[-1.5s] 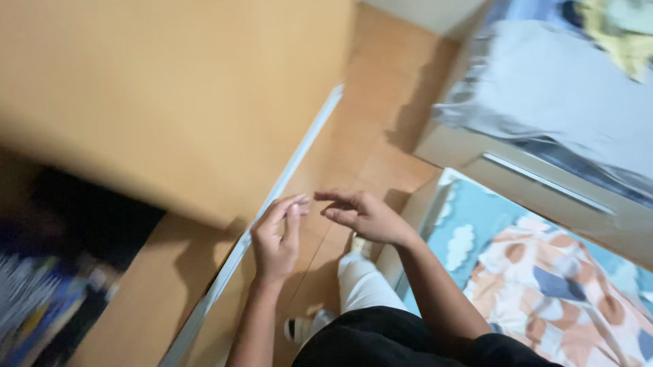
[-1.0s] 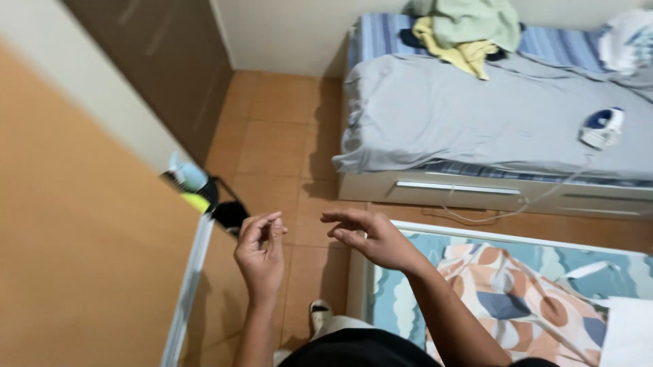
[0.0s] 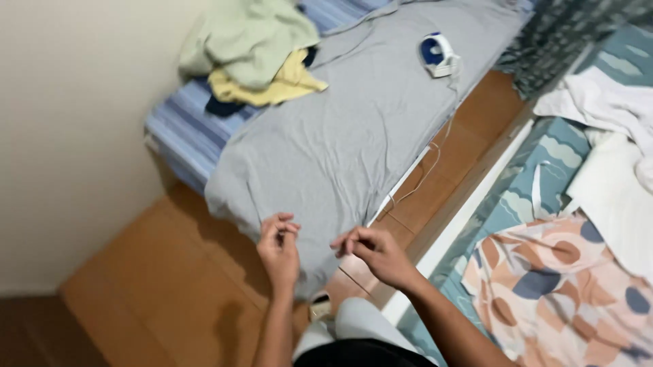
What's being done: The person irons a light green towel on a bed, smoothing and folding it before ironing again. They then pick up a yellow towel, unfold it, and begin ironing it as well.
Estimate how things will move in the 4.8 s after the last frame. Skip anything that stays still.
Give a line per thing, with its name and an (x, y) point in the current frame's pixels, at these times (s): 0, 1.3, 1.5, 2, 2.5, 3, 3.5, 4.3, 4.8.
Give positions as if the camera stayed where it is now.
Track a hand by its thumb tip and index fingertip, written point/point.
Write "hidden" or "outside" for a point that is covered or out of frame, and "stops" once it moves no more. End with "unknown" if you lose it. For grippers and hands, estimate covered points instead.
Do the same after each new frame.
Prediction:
light green towel: (248, 39) (248, 39) (248, 39) (248, 39) (246, 45) (290, 53) (322, 76) (396, 76) (393, 62)
left hand: (289, 224)/(293, 227) (364, 101)/(358, 107) (351, 112)/(332, 114) (322, 84)/(316, 94) (273, 66)/(269, 63) (318, 109)/(320, 109) (385, 126)/(384, 118) (372, 77)/(383, 76) (338, 47)/(368, 50)
right hand: (349, 244)/(350, 253) (382, 105)/(388, 87) (358, 112)/(358, 84) (341, 110)/(342, 82) (342, 111)/(343, 81) (333, 92)/(336, 100) (347, 66)/(336, 75) (435, 8)/(410, 16) outside

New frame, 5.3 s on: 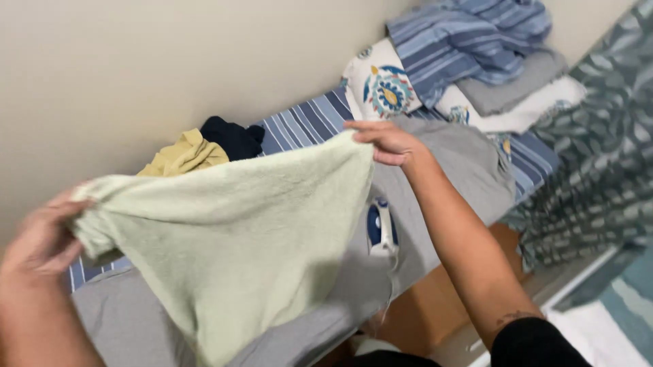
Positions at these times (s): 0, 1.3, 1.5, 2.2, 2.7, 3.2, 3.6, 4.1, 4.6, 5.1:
light green towel: (245, 240) (227, 200) (220, 192) (160, 86) (235, 244) (246, 244) (249, 218) (270, 206) (285, 183) (283, 187)
blue and white iron: (382, 227) (382, 227) (382, 227) (382, 227) (382, 227) (382, 227) (382, 227) (379, 221) (378, 232) (428, 198)
left hand: (84, 202)/(98, 184) outside/(6, 193) outside unknown
right hand: (354, 141)/(345, 134) (341, 93)/(333, 95) (370, 80)/(351, 76) outside (388, 192)/(388, 186) (343, 270)/(339, 247) (326, 270)/(325, 268) (370, 236)/(373, 232) (384, 233)/(382, 237) (392, 204)/(406, 191)

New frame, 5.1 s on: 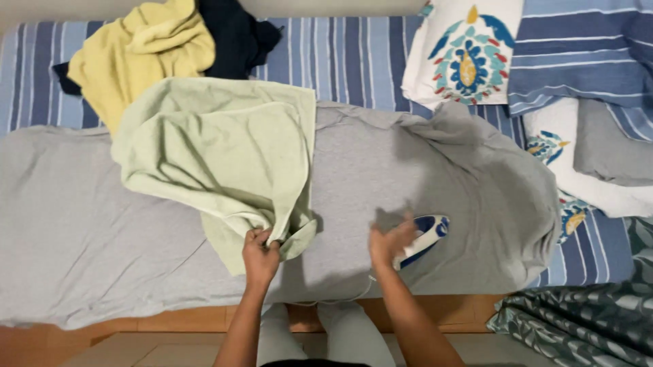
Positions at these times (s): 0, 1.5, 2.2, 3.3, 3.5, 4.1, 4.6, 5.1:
light green towel: (225, 158) (197, 176) (195, 170) (208, 156) (195, 146) (188, 140) (193, 134) outside
left hand: (273, 243)/(271, 233) (146, 283)/(136, 285) (166, 273)/(138, 279) outside outside outside outside (56, 193)/(55, 183)
right hand: (370, 226)/(397, 220) (272, 152)/(276, 157) (295, 127)/(302, 128) outside outside outside outside outside

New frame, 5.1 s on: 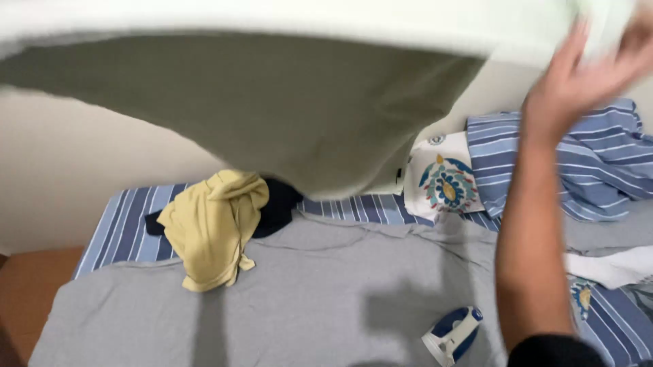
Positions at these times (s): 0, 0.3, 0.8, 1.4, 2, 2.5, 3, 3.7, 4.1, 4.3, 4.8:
light green towel: (296, 97) (310, 344) (276, 256) (290, 258) (299, 291) (286, 274) (293, 257) (290, 257) (292, 252) (294, 253) (294, 257)
left hand: (164, 311)/(162, 303) outside (119, 221)/(111, 222) outside/(106, 365) outside/(232, 366) (306, 281)/(295, 265) (327, 240)/(324, 227) (326, 240)/(325, 225) (258, 219)/(246, 210) (246, 226)/(233, 215) (276, 243)/(260, 234)
right hand: (544, 109)/(599, 107) (401, 305)/(399, 289) (415, 172)/(412, 180) (464, 272)/(465, 264) (386, 349)/(387, 337) (354, 265)/(362, 251) (352, 214)/(353, 215) (352, 215)/(359, 220) (362, 198)/(368, 201) (362, 199)/(367, 203) (382, 235)/(386, 237)

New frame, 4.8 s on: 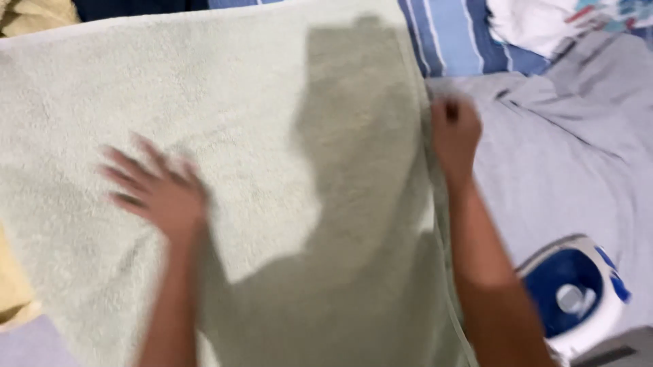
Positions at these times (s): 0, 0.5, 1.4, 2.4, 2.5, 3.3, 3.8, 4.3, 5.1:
light green towel: (240, 183) (250, 204) (254, 248) (274, 293) (274, 293) (300, 275) (295, 291) (282, 314) (282, 314)
blue and white iron: (571, 296) (571, 296) (571, 296) outside outside outside (470, 360) outside outside
left hand: (185, 155)/(134, 139) (417, 259)/(395, 224) (451, 329)/(449, 291) outside/(298, 359) outside outside outside outside (147, 353)/(108, 357)
right hand: (439, 101)/(443, 104) (434, 209)/(440, 210) (458, 311)/(470, 307) outside outside outside outside outside outside

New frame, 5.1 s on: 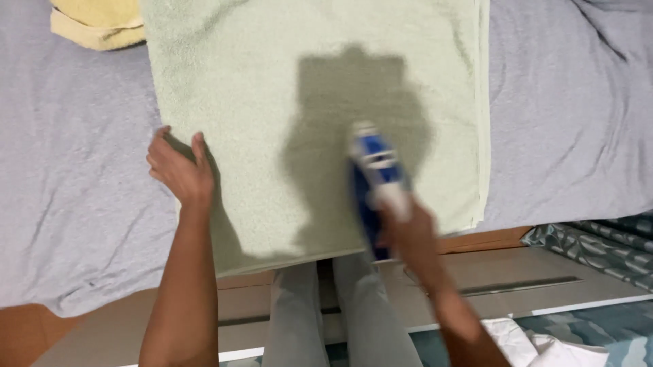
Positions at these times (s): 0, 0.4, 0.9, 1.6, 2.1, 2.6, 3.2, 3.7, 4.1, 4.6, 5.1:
light green towel: (321, 112) (319, 93) (306, 66) (306, 66) (326, 45) (320, 59) (320, 59) (320, 59) (308, 60) (302, 68) (303, 90)
blue and white iron: (377, 189) (300, 157) (510, 128) (476, 104) (463, 104) (475, 106) (237, 84) (242, 81) (293, 88) (342, 112) (494, 91)
yellow towel: (99, 22) (99, 22) (99, 22) (99, 22) (99, 22) (99, 22) outside outside stops
left hand: (200, 136)/(166, 129) (185, 127)/(165, 127) (185, 123)/(149, 112) (355, 84)/(340, 59) (451, 19)/(461, 13) (241, 103)/(217, 73) outside (179, 0)/outside outside (191, 101)/(145, 76) (145, 109)/(119, 93)
right hand: (384, 201)/(385, 208) (304, 178)/(313, 149) (521, 123)/(514, 140) (486, 101)/(482, 114) (459, 104)/(461, 112) (488, 99)/(481, 118) (223, 81)/(236, 102) (228, 77)/(243, 94) (290, 81)/(307, 87) (343, 115)/(352, 129) (506, 75)/(498, 95)

